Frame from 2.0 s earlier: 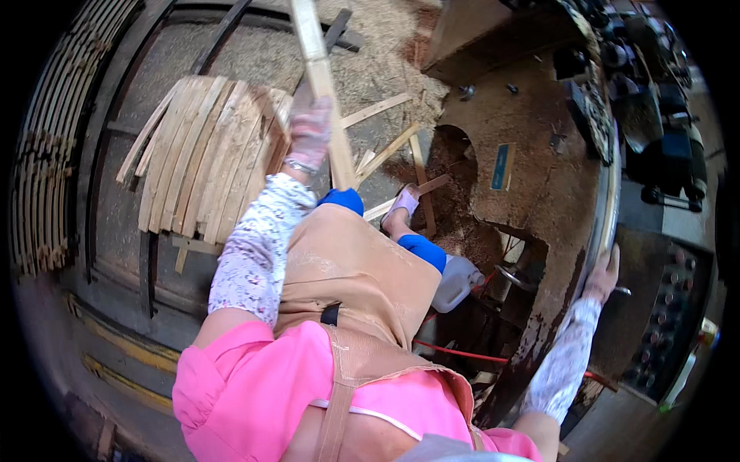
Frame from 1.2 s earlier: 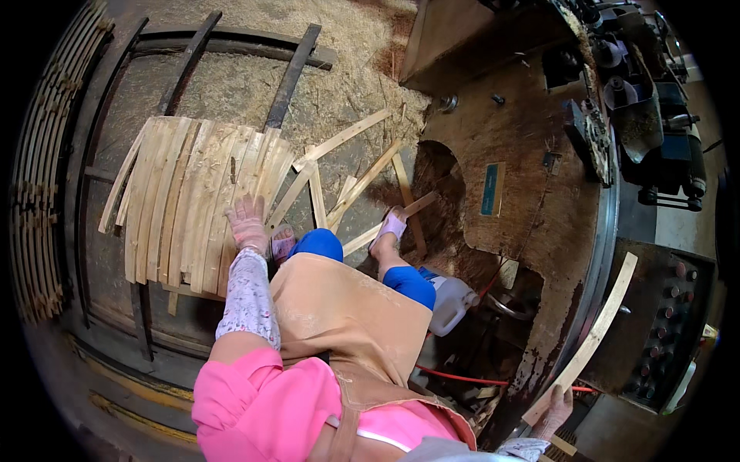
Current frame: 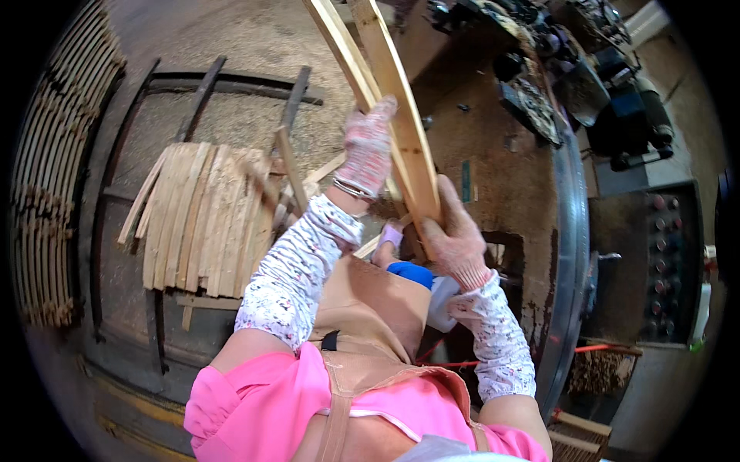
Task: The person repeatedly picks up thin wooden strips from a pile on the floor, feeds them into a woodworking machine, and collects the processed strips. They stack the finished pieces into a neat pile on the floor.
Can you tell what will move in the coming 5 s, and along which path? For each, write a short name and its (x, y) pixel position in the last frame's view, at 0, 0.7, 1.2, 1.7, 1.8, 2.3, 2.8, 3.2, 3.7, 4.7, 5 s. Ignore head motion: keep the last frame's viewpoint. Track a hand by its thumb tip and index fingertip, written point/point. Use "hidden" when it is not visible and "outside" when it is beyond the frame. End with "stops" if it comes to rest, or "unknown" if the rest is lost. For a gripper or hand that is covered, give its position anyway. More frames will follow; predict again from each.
pair of wooden strips: (382, 98) (570, 250) (599, 129) (581, 227) (574, 199) (555, 167) hidden hidden hidden hidden hidden
pale wooden strip: hidden hidden hidden (245, 211) (241, 213) (377, 113) (594, 241) (573, 158) hidden hidden hidden
pair of wooden strips: hidden hidden hidden hidden hidden hidden hidden (252, 161) (598, 173) (582, 258) (573, 190)
left hand: (377, 100)/(386, 105) (469, 185)/(462, 171) (281, 209)/(264, 200) (242, 236)/(234, 223) (242, 236)/(235, 225) (363, 97)/(357, 87) (235, 244)/(221, 227) (255, 203)/(245, 194) (496, 181)/(486, 151) (228, 251)/(212, 228) (219, 251)/(214, 238)
right hand: (421, 225)/(438, 180) (557, 339)/(576, 323) (591, 206)/(600, 198) (577, 318)/(588, 310) (586, 280)/(596, 271) (508, 174)/(508, 153) (574, 327)/(583, 321) (577, 191)/(577, 188) (568, 292)/(589, 272) (564, 356)/(570, 349) (577, 273)/(582, 268)

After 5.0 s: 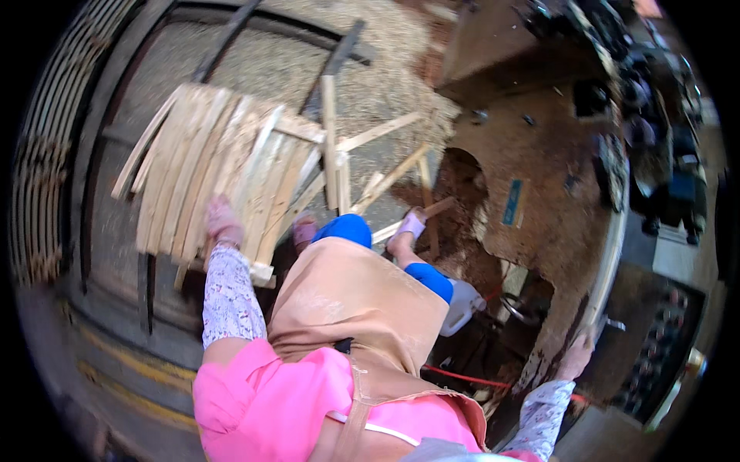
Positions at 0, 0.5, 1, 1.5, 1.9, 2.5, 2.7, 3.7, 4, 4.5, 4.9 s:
pair of wooden strips: (609, 254) (617, 225) (617, 216) hidden hidden hidden hidden hidden hidden hidden hidden
pair of wooden strips: (162, 167) (157, 171) (175, 263) (578, 161) (602, 308) (606, 271) (599, 295) hidden hidden hidden hidden
pair of wooden strips: hidden hidden (206, 218) (206, 218) (206, 218) (208, 212) (212, 211) (636, 224) (595, 324) (651, 226) (601, 290)
pale wooden strip: hidden hidden hidden hidden hidden (223, 215) (223, 215) (223, 215) (223, 215) (216, 191) (223, 200)
left hand: (229, 211)/(225, 195) (152, 231)/(143, 219) (179, 309)/(167, 289) (535, 278)/(549, 221) (335, 195)/(322, 172) (221, 255)/(219, 255) (234, 256)/(231, 260) (555, 324)/(553, 292) (466, 260)/(464, 235) (232, 240)/(218, 243) (240, 255)/(226, 257)
right hand: (584, 333)/(588, 328) (607, 249)/(609, 243) (603, 243)/(606, 234) (520, 322)/(562, 281) (564, 365)/(581, 354) (581, 341)/(589, 332) (564, 373)/(572, 366) (540, 318)/(587, 286) (554, 378)/(575, 369) (615, 272)/(622, 267) (570, 364)/(579, 357)

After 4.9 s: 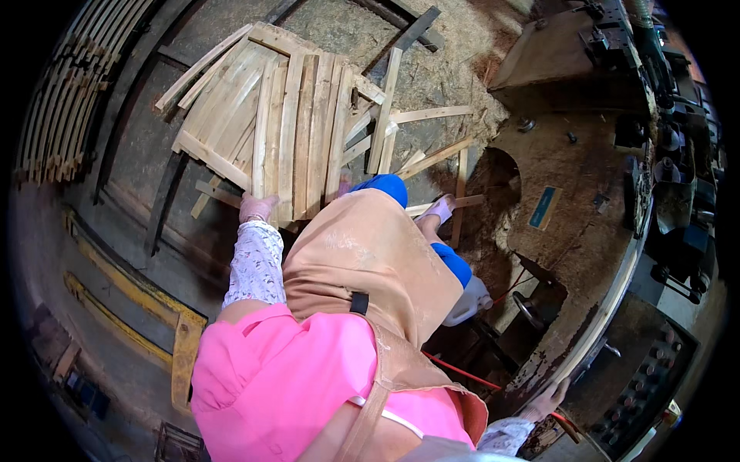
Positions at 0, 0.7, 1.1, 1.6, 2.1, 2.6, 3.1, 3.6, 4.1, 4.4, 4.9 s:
pair of wooden strips: (607, 310) (636, 273) hidden hidden hidden hidden hidden hidden hidden hidden hidden
pale wooden strip: (265, 136) (604, 173) (612, 318) (638, 240) hidden hidden hidden hidden hidden hidden hidden
pair of wooden strips: (289, 139) (289, 139) (279, 143) (267, 89) (660, 272) (669, 270) (597, 322) (641, 249) hidden hidden hidden
pair of wooden strips: hidden hidden hidden (302, 135) (302, 135) (302, 135) (291, 123) (349, 66) (641, 304) (646, 315) (628, 287)
pair of wooden strips: hidden hidden hidden hidden hidden hidden hidden hidden (334, 133) (334, 133) (298, 122)
left hand: (266, 195)/(250, 195) (491, 235)/(502, 198) (281, 185)/(283, 189) (290, 186)/(283, 174) (521, 296)/(556, 272) (344, 152)/(326, 139) (284, 161)/(284, 163) (331, 102)/(332, 94) (570, 242)/(572, 210) (381, 147)/(373, 138) (291, 149)/(281, 153)
right hand: (563, 379)/(571, 375) (555, 227)/(556, 204) (572, 363)/(581, 360) (601, 200)/(608, 186) (584, 345)/(602, 333) (623, 302)/(634, 307) (556, 386)/(564, 383) (629, 277)/(629, 270) (561, 370)/(586, 363) (589, 350)/(604, 349) (577, 356)/(589, 350)

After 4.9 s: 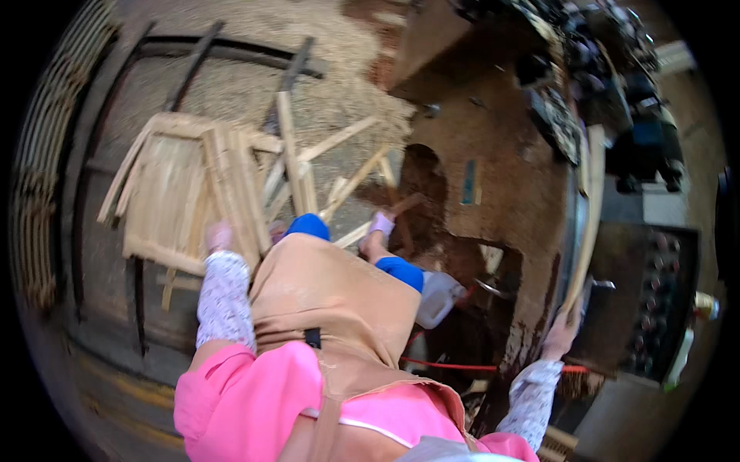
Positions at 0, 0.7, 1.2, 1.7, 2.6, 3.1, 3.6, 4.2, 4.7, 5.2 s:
pair of wooden strips: (590, 219) (587, 177) hidden hidden hidden hidden hidden hidden hidden hidden
pair of wooden strips: (220, 194) (250, 126) (594, 240) (624, 165) (583, 191) (587, 170) hidden hidden hidden hidden
pair of wooden strips: hidden hidden (242, 199) (238, 182) (221, 143) (562, 153) (628, 213) (590, 273) (616, 161) (582, 241)
pale wooden strip: hidden hidden hidden hidden hidden (245, 185) (245, 185) hidden hidden (228, 152)
left hand: (225, 220)/(219, 226) (265, 142)/(266, 139) (441, 172)/(432, 151) (257, 208)/(251, 212) (231, 164)/(217, 166) (529, 159)/(510, 136) (292, 186)/(277, 183) (282, 175)/(267, 174) (266, 160)/(257, 159) (261, 178)/(228, 168)
right hand: (567, 308)/(579, 296) (571, 216)/(577, 205) (547, 331)/(571, 311) (592, 226)/(603, 220) (587, 247)/(593, 240) (531, 247)/(563, 215) (584, 278)/(601, 270) (550, 356)/(567, 347) (591, 243)/(602, 235) (563, 336)/(570, 330)

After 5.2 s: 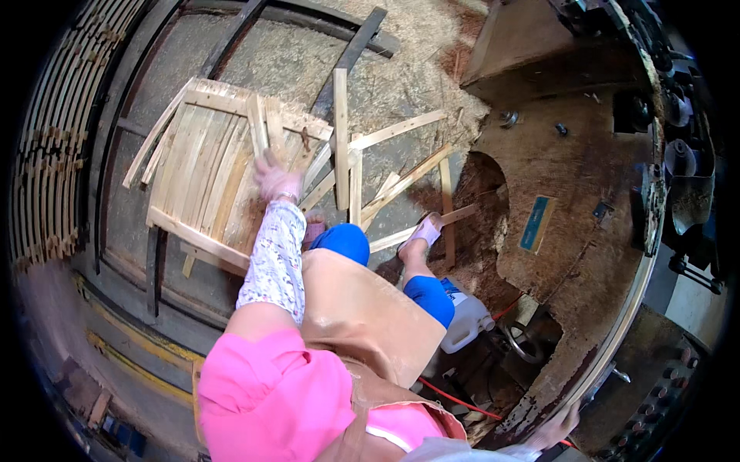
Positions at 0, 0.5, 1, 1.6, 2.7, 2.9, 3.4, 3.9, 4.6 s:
pair of wooden strips: (620, 323) (661, 272) hidden hidden hidden hidden hidden hidden hidden
pale wooden strip: (259, 136) (255, 94) (678, 377) (622, 352) (634, 296) hidden hidden hidden hidden
flat wooden slat: (201, 240) (201, 240) (201, 240) (201, 240) (199, 219) (209, 140) (652, 322) (645, 275) hidden
flat wooden slat: (243, 107) (243, 107) (243, 107) (243, 107) (243, 107) (243, 107) (243, 107) (267, 135) (648, 394)
left hand: (298, 165)/(261, 149) (286, 106)/(283, 103) (630, 272)/(638, 225) (523, 348)/(537, 329) (228, 230)/(222, 234) (260, 182)/(259, 176) (374, 121)/(378, 97) (296, 144)/(299, 133) unknown
right hand: (564, 409)/(573, 403) (604, 275)/(616, 260) (551, 375)/(600, 364) (563, 393)/(576, 389) (605, 305)/(617, 288) (468, 280)/(491, 239) (580, 401)/(598, 388) (642, 305)/(644, 300) (537, 385)/(591, 371)

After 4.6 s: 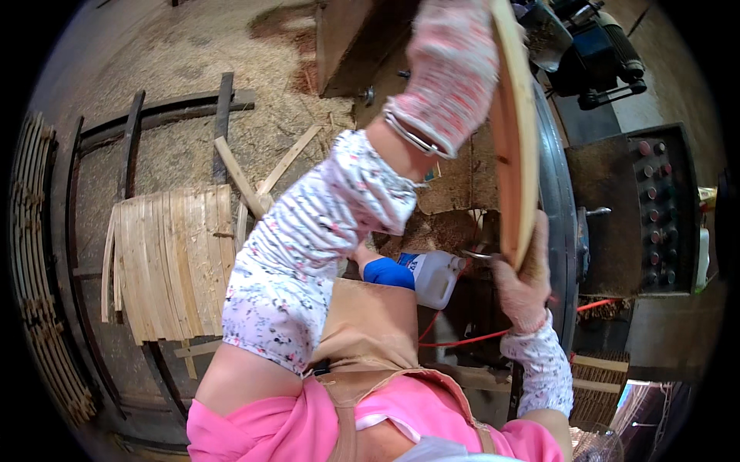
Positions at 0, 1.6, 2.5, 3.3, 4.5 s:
flat wooden slat: (517, 139) (543, 133) hidden hidden hidden
pair of wooden strips: (223, 237) (203, 182) (594, 148) (564, 198) hidden
pair of wooden strips: hidden hidden (212, 249) (210, 244) (589, 131)
left hand: (479, 15)/outside (224, 210)/(204, 196) (261, 224)/(246, 218) (220, 272)/(206, 255) (264, 220)/(251, 215)
right hand: (498, 260)/(539, 216) (560, 187)/(566, 180) (578, 231)/(592, 217) (571, 279)/(574, 271) (577, 214)/(589, 202)

